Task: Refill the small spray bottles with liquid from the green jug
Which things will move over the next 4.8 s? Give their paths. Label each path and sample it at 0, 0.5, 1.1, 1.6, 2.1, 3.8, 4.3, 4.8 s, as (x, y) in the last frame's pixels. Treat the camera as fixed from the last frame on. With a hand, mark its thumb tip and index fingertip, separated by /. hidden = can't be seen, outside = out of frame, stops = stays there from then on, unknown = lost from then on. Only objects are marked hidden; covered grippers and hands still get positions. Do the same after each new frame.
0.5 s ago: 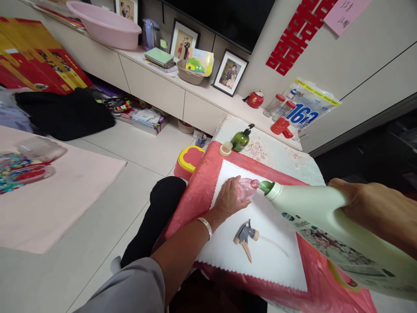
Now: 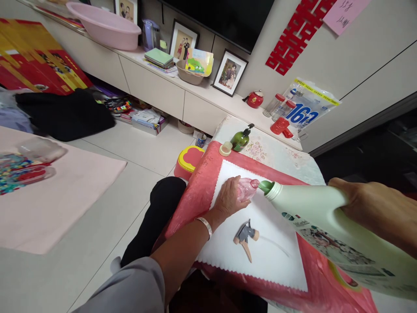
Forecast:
large pale green jug: (332, 230) (331, 230) (331, 231) (331, 232) (339, 234) (372, 241) stops
small pink translucent bottle: (246, 190) (246, 190) (246, 190) (246, 189) (244, 189) (241, 191) (241, 191) (238, 199)
grey and pink trigger spray head: (246, 236) (246, 236) (246, 236) (246, 236) (246, 236) (246, 236) (270, 230) (295, 225)
right hand: (355, 216)/(331, 201) (354, 215)/(332, 202) (353, 213)/(333, 202) (354, 215)/(331, 203) (345, 210)/(326, 199) unknown

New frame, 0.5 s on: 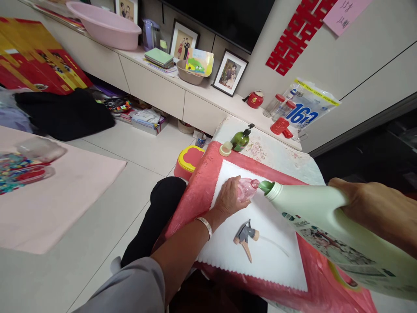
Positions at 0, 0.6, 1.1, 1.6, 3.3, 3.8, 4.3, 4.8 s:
large pale green jug: (332, 230) (332, 231) (332, 232) (339, 234) (373, 241) stops
small pink translucent bottle: (246, 190) (246, 190) (246, 189) (244, 189) (241, 191) (241, 191) (239, 199) (236, 207)
grey and pink trigger spray head: (246, 236) (246, 236) (246, 236) (246, 236) (246, 236) (270, 230) (295, 225) (308, 206)
right hand: (354, 215)/(332, 202) (353, 214)/(333, 202) (354, 215)/(332, 203) (345, 210)/(326, 199) unknown

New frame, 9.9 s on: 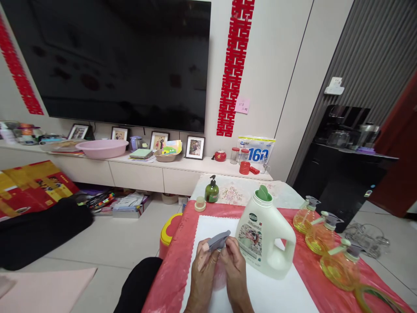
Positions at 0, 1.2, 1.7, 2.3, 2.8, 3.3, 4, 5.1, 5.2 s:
left hand: (220, 248)/(216, 242) (220, 249)/(217, 246) (217, 251)/(217, 245) (226, 252)/(218, 241) (225, 251)/(222, 245) (223, 251)/(223, 242) (217, 250)/(221, 233) (224, 249)/(219, 243) (224, 248)/(221, 243)
right hand: (223, 248)/(218, 245) (221, 247)/(217, 246) (218, 249)/(217, 248) (217, 250)/(221, 242) (220, 255)/(222, 240) (226, 256)/(223, 237) (224, 251)/(223, 239) (221, 255)/(225, 242) (224, 253)/(225, 242)

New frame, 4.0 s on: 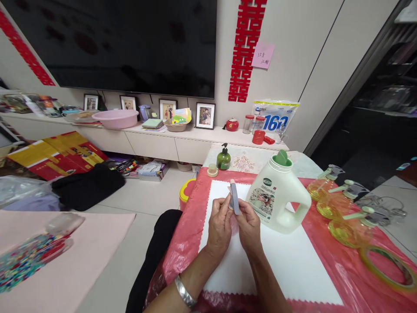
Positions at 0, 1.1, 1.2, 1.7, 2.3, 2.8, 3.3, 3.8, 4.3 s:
left hand: (229, 208)/(233, 195) (236, 207)/(231, 202) (235, 207)/(232, 202) (234, 206)/(231, 202) (229, 206)/(233, 200) (236, 206)/(228, 202) stops

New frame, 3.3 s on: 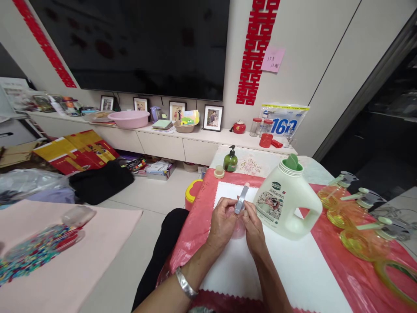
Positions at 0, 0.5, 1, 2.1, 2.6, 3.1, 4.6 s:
small pink translucent bottle: (238, 228) (237, 229) (237, 232) hidden (236, 232) hidden (245, 244)
grey and pink trigger spray head: (241, 199) (241, 200) (241, 200) (241, 201) (243, 200) (243, 199) (274, 205)
left hand: (242, 210)/(239, 204) (236, 208)/(238, 204) (242, 210)/(236, 205) (242, 210)/(237, 206) (242, 211)/(241, 205) (244, 214)/(240, 205) (233, 233)/(246, 231)
right hand: (244, 210)/(238, 200) (239, 211)/(238, 204) (239, 213)/(241, 205) (239, 214)/(238, 205) (237, 214)/(238, 209) (232, 218)/(236, 206) (257, 247)/(257, 208)

